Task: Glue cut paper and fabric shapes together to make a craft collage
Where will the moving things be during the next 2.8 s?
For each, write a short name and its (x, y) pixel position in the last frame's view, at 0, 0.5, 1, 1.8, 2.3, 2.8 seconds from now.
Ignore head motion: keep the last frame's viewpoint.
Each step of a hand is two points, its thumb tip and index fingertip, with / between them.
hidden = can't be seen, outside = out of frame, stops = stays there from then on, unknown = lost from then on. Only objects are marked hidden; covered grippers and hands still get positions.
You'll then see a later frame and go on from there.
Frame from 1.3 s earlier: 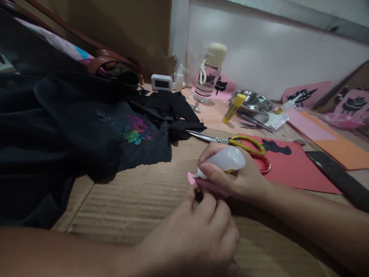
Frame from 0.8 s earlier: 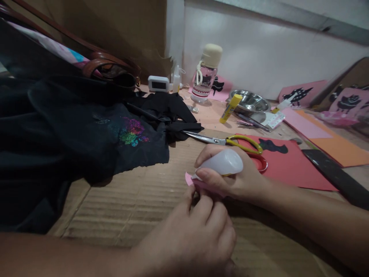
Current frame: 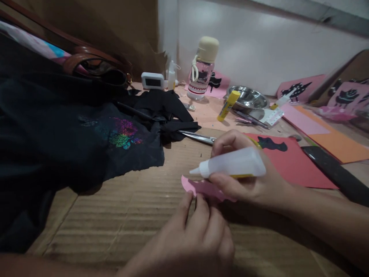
translucent glue bottle with yellow label: (232, 165) (232, 154) (229, 147) (227, 142) (228, 148) (250, 152)
left hand: (223, 234)/(220, 214) (219, 239)/(224, 217) (229, 271)/(228, 213) unknown
right hand: (203, 174)/(218, 158) (214, 159)/(210, 158) (223, 139)/(211, 146) (229, 123)/(209, 144) (226, 136)/(209, 148) (248, 122)/(227, 156)

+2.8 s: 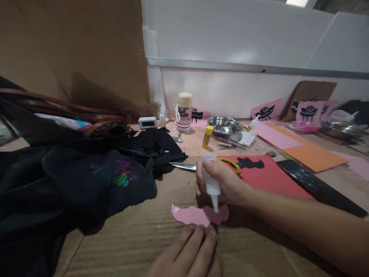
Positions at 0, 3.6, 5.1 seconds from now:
translucent glue bottle with yellow label: (211, 178) (221, 197) (215, 197)
right hand: (201, 160)/(201, 182) (208, 172)/(212, 205) (195, 214)/(203, 207)

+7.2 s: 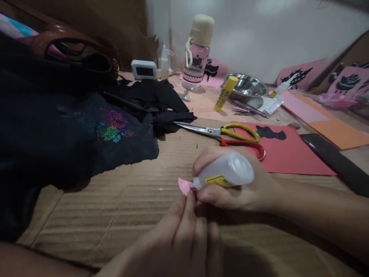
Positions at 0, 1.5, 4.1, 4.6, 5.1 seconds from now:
translucent glue bottle with yellow label: (225, 172) (228, 176) (239, 169) (237, 171) (242, 165)
left hand: (204, 241)/(210, 219) (204, 251)/(213, 224) unknown
right hand: (192, 193)/(209, 188) (190, 201)/(203, 187) (201, 183)/(216, 181) (199, 186)/(220, 184) (203, 177)/(232, 182)

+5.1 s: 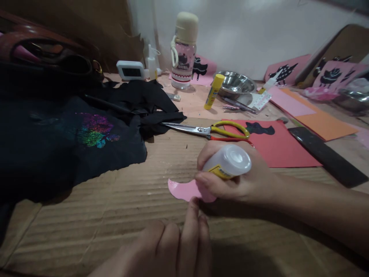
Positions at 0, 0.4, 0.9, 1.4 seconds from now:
translucent glue bottle with yellow label: (227, 164) (260, 168) (240, 168) (236, 163)
left hand: (190, 245)/(201, 219) (189, 235)/(202, 212) unknown
right hand: (189, 178)/(218, 181) (217, 182)/(224, 177) (200, 184)/(211, 175) (203, 176)/(213, 175)

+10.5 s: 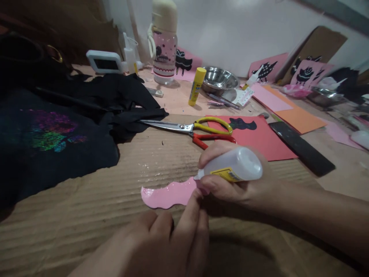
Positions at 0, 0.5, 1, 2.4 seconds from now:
translucent glue bottle with yellow label: (232, 165) (238, 166) (239, 163) (241, 154)
right hand: (189, 184)/(207, 178) (196, 180)/(210, 179) (200, 173)/(218, 180) (206, 163)/(226, 169)

